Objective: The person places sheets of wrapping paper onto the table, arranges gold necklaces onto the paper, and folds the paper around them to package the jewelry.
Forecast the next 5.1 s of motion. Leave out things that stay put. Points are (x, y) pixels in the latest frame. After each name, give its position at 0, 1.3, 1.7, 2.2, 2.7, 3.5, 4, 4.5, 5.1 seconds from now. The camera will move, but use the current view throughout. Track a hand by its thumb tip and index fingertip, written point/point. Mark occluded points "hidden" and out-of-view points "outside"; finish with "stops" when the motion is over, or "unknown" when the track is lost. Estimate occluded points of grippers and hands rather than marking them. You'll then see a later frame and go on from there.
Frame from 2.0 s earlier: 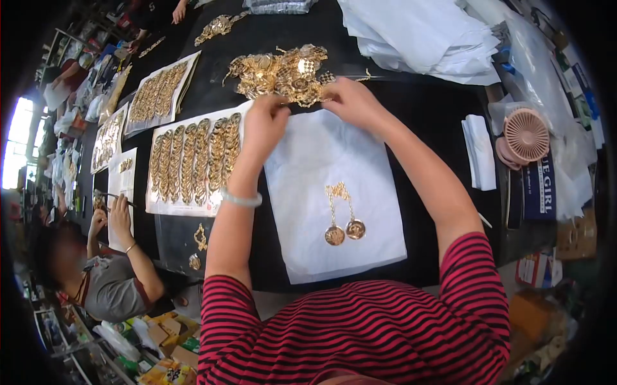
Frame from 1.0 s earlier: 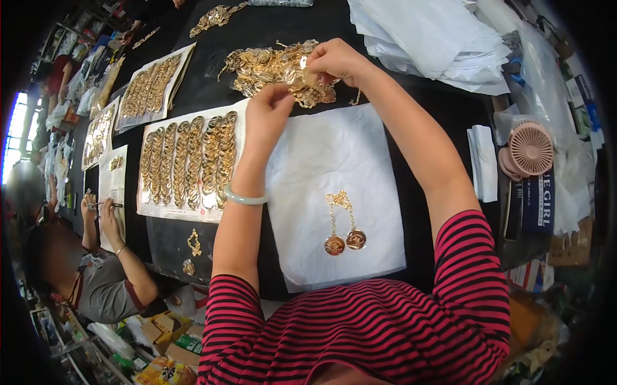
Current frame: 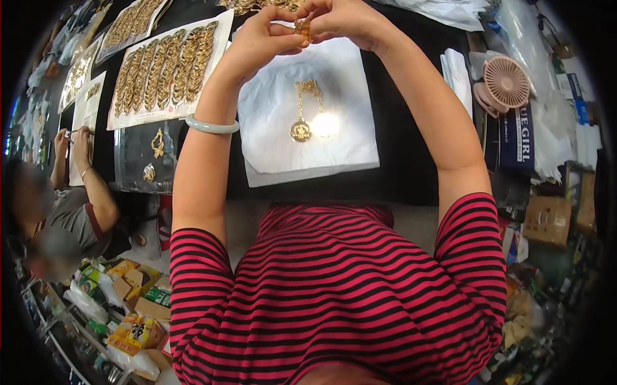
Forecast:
gold lattice pendant necklace: (305, 31) (340, 130) stops
gold medallion necklace: hidden hidden hidden hidden hidden (264, 84) (271, 108) stops
gold lattice pendant necklace: hidden hidden hidden outside (291, 14) (291, 83) (291, 96) stops
left hand: (302, 37)/(298, 21) (258, 76)/(260, 64) (264, 12)/(263, 7) outside outside (265, 92)/(259, 83) (261, 99)/(256, 88) outside (296, 41)/(301, 37)
right hand: (306, 29)/(297, 25) (281, 83)/(274, 81) (298, 7)/(299, 4) (305, 1)/outside outside (296, 80)/(298, 77) (297, 81)/(301, 79) outside/(288, 1) (334, 40)/(337, 41)

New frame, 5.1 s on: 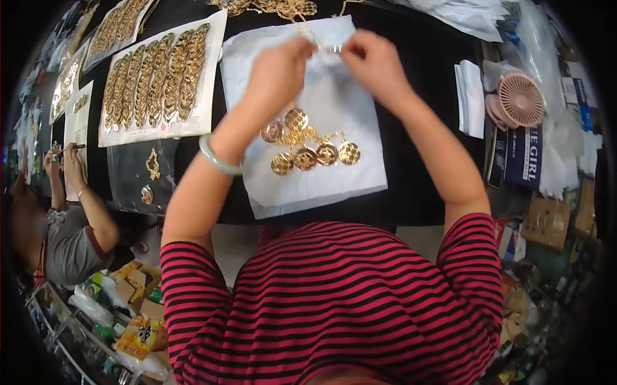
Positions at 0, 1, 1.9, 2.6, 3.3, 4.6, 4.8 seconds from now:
gold medallion necklace: (314, 46) (315, 119) stops
gold lattice pendant necklace: (335, 49) (338, 114) stops
gold medallion necklace: hidden hidden hidden outside (293, 14) (285, 83) (285, 83)
gold lattice pendant necklace: hidden hidden hidden hidden (264, 3) (261, 90) (261, 89)
left hand: (301, 54)/(307, 48) (267, 74)/(269, 56) (267, 0)/outside (270, 6)/outside outside (252, 91)/(251, 80) (254, 94)/(252, 83)
right hand: (345, 52)/(348, 52) (318, 68)/(322, 61) (310, 6)/outside outside (296, 7)/(294, 9) (262, 5)/outside outside

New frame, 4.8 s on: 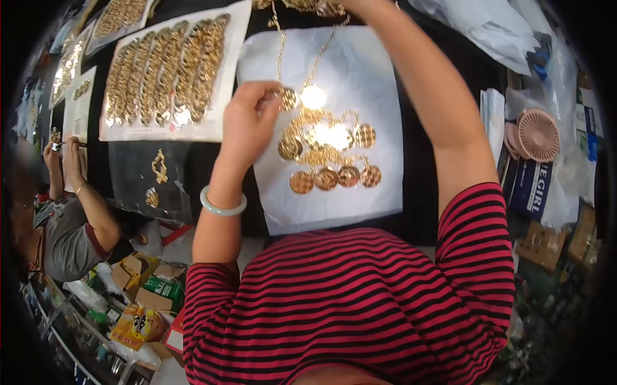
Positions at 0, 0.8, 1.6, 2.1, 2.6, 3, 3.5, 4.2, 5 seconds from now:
gold lattice pendant necklace: hidden hidden hidden outside (332, 47) (362, 102) stops
left hand: (279, 104)/(278, 91) (345, 149)/(354, 116) (335, 133)/(332, 100) (302, 130)/(295, 104) (297, 129)/(294, 106) (273, 77)/(272, 61) (268, 52)/(270, 38) (262, 153)/(265, 132) (276, 182)/(271, 177)
right hand: outside (299, 1)/outside outside outside (356, 17)/(358, 25) (363, 73)/(368, 64) (313, 43)/(314, 30) (356, 106)/(345, 91) (385, 168)/(387, 163)

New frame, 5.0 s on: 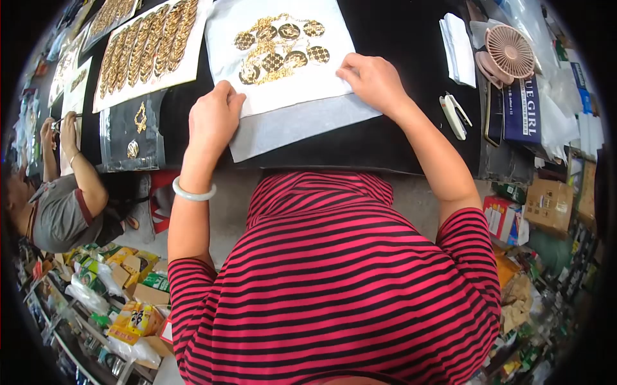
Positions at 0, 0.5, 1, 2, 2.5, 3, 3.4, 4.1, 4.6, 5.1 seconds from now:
white wrapping paper sheet: (284, 63) (284, 59) (279, 47) (277, 25) (269, 20) (263, 7) outside (464, 50) (459, 49) (464, 50)
left hand: (238, 105)/(234, 102) (250, 120)/(250, 97) (240, 86)/(244, 66) (223, 57)/(222, 57) (243, 46)/(244, 36) (245, 12)/(242, 4) (240, 2)/outside (267, 58)/(265, 30) (275, 51)/(273, 23) (293, 39)/(292, 11)
right hand: (345, 82)/(347, 77) (347, 79)/(342, 74) (335, 56)/(329, 48) (335, 33)/(337, 34) (309, 33)/(309, 21) outside (259, 1)/outside (460, 42)/(468, 37) (458, 34)/(460, 28) outside

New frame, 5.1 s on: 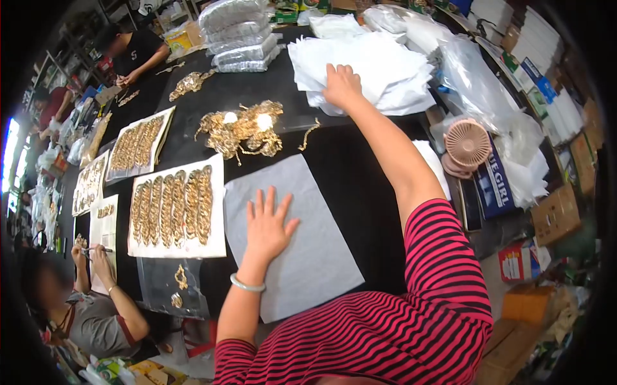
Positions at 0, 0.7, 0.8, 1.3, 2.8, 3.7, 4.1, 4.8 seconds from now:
stack of white paper sheets: (359, 72) (314, 216) (298, 230) (304, 228) (297, 234) stops
short gold chain: (308, 133) (308, 133) (308, 133) (308, 133) (308, 135) (224, 236) (190, 284) (190, 284)
left hand: (295, 220)/(289, 196) (209, 222)/(225, 208) (216, 228)/(231, 212) (252, 239)/(234, 223) (269, 211)/(254, 188) (283, 260)/(264, 235) (275, 285)/(260, 264) (252, 265)/(232, 249)
right hand: (327, 84)/(333, 78) (314, 285)/(307, 275) (317, 300)/(306, 287) (329, 177)/(334, 162) (308, 139)/(307, 135) (191, 207)/(193, 207) (231, 246)/(229, 238) (310, 168)/(315, 150)

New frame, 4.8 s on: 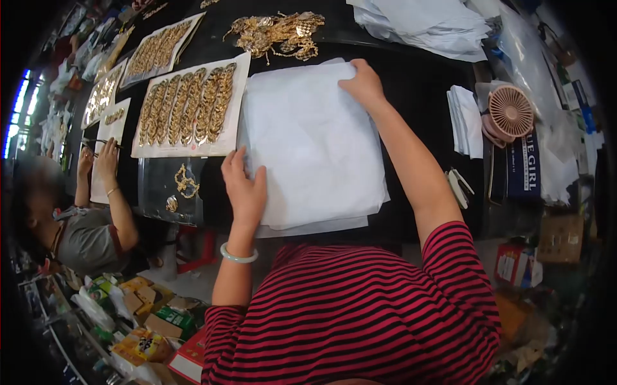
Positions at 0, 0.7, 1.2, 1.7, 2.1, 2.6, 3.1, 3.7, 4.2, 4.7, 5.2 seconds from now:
stack of white paper sheets: (313, 144) (334, 141) (322, 145) stops
gold medallion necklace: hidden hidden hidden hidden hidden hidden (261, 30) (260, 17) (307, 121) (311, 174) (318, 194)
gold medallion necklace: hidden hidden hidden hidden hidden hidden (303, 20) (314, 24) (326, 113) (336, 178) (332, 195)
left hand: (261, 168)/(242, 148) (275, 97)/(252, 80) (315, 124)/(313, 96) (319, 126)/(304, 97) (323, 128)/(305, 102) (269, 79)/(263, 66) (258, 38)/(256, 39) (257, 14)/(257, 13) (297, 127)/(301, 121) (311, 187)/(314, 175) (317, 208)/(317, 194)
right hand: (345, 79)/(354, 64) (350, 68)/(360, 43) (322, 97)/(323, 80) (316, 70)/(329, 49) (321, 91)/(321, 74) (303, 30)/(312, 25) (304, 19)/(307, 18) (313, 21)/(314, 19) (330, 106)/(331, 105) (341, 175)/(342, 169) (343, 194)/(343, 186)

